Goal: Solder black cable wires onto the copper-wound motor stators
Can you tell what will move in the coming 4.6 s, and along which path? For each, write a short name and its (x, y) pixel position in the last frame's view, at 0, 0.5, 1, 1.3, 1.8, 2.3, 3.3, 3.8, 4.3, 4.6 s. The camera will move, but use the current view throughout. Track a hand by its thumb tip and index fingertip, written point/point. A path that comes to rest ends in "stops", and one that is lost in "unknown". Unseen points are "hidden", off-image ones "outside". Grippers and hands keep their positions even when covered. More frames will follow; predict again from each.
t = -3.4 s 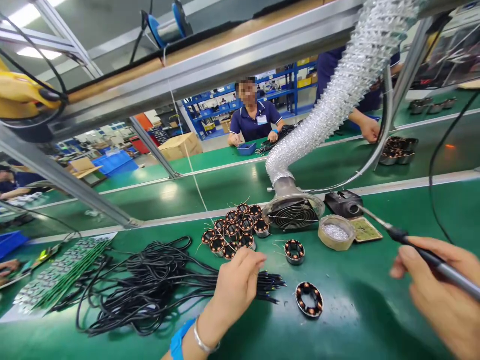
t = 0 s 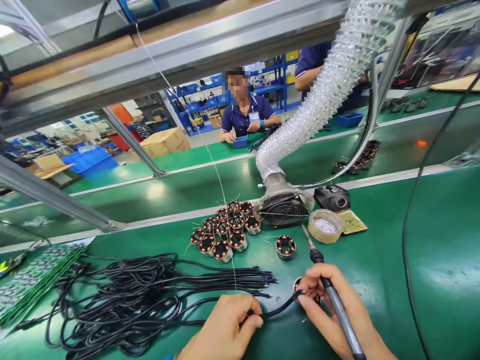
soldering iron: (328, 287) (324, 283) (313, 298) (297, 292) (316, 291) (363, 302) (351, 297) (345, 317) stops
copper-wound motor stator: (306, 292) (304, 289) (301, 287) (300, 291) (297, 297) (307, 293) stops
black cable: (266, 314) (222, 296) (221, 296) (220, 295) (222, 294) (226, 294) stops
thin silver solder wire: (214, 165) (198, 153) (203, 144) (204, 142) (198, 151) (203, 157) (209, 164) (210, 167) stops
left hand: (259, 316)/(257, 325) (292, 283)/(292, 314) (277, 273)/(276, 292) (285, 287)/(283, 301) (289, 283)/(284, 295) (285, 275)/(279, 286) stops
right hand: (305, 291)/(307, 279) (301, 291)/(303, 279) (290, 304)/(293, 292) (290, 296)/(277, 296) (298, 288)/(289, 285) (345, 296)/(328, 276) (327, 287)/(319, 280) (328, 308)/(314, 292) unknown

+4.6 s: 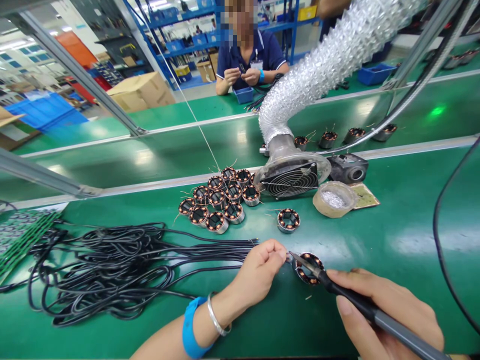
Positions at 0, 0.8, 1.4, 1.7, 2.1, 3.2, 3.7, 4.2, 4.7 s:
soldering iron: (367, 308) (378, 302) (377, 301) (377, 298) (325, 281) (381, 296) (394, 298) (392, 305) (385, 330)
thin silver solder wire: (197, 120) (196, 122) (196, 123) (196, 123) (198, 118) (186, 120) stops
left hand: (287, 249)/(283, 262) (288, 250)/(282, 262) (288, 249)/(282, 261) (288, 250)/(282, 263) (297, 265)/(288, 276) (296, 259)/(285, 273) (293, 260)/(284, 273) stops
right hand: (346, 293)/(332, 279) (363, 299)/(352, 279) (363, 296)/(352, 277) (365, 291)/(353, 271) (305, 266)/(290, 261) (349, 279)/(340, 253) (361, 283)/(349, 276) (359, 288)/(345, 280) (355, 316)/(342, 295)

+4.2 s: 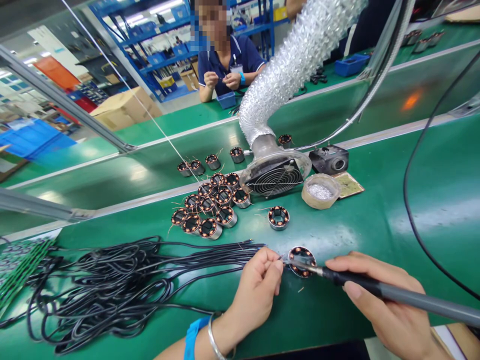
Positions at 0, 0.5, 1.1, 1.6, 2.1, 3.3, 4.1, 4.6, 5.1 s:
soldering iron: (373, 287) (367, 311) (376, 311) (373, 315) hidden (315, 286) (338, 283) (330, 279) (394, 302)
left hand: (283, 257)/(278, 270) (284, 258)/(279, 271) (283, 258)/(280, 271) (285, 257)/(280, 271) (285, 258)/(280, 273) (283, 262)/(283, 284) (289, 261)/(284, 281) stops
right hand: (343, 275)/(330, 269) (340, 302)/(328, 284) (357, 299)/(337, 286) (353, 305)/(333, 289) unknown

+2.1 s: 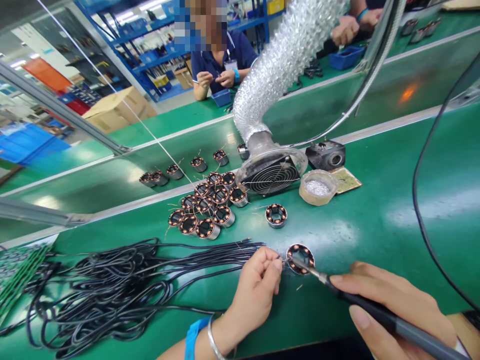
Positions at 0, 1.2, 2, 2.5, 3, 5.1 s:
soldering iron: hidden (312, 284) (336, 280) (328, 276) (391, 299) (382, 323)
left hand: (282, 256)/(278, 271) (281, 261)/(281, 282) (287, 259)/(283, 279) (286, 255)/(284, 274) (286, 260)/(284, 277) (285, 259)/(281, 280)

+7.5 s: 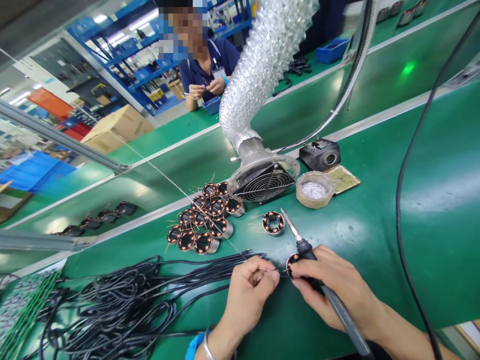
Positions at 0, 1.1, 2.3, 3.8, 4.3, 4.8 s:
soldering iron: (324, 285) (313, 284) (330, 261) hidden hidden (336, 261)
copper-wound motor stator: (299, 267) (292, 298) (320, 329) stops
copper-wound motor stator: (274, 223) (274, 223) (305, 260) hidden hidden (299, 266)
black cable: (221, 288) (213, 351) (271, 353) stops
black cable: hidden hidden hidden (227, 263) (62, 298) (263, 283)
thin silver solder wire: (157, 170) (152, 157) (153, 145) (195, 171) (119, 190) (93, 55)
left hand: (282, 271)/(276, 278) (292, 330)/(300, 288) (295, 264)/(287, 269) (218, 262)/(227, 259) (29, 289)/(42, 301) (253, 293)/(252, 299)
right hand: (303, 277)/(292, 273) (303, 277)/(289, 275) (314, 269)/(306, 257) unknown

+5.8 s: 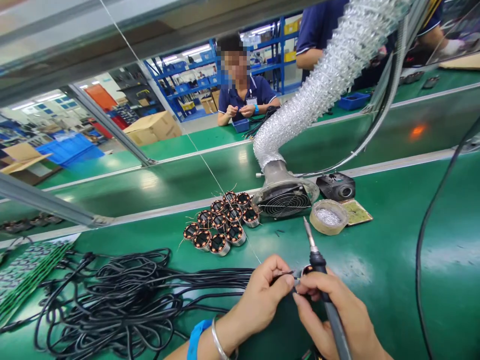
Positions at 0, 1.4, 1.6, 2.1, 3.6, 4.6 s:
soldering iron: (325, 295) (351, 282) (367, 291) (371, 294) (359, 311) (366, 308)
black cable: (281, 274) (229, 291) stops
thin silver solder wire: (199, 152) (197, 155) (197, 157) (201, 161) (203, 164) (203, 164)
left hand: (297, 274)/(287, 282) (286, 273)/(287, 281) stops
right hand: (307, 291)/(306, 285) (330, 271)/(316, 251) (349, 283)/(333, 265) (344, 283)/(335, 275) (347, 304)/(332, 292) (352, 301)/(337, 289)

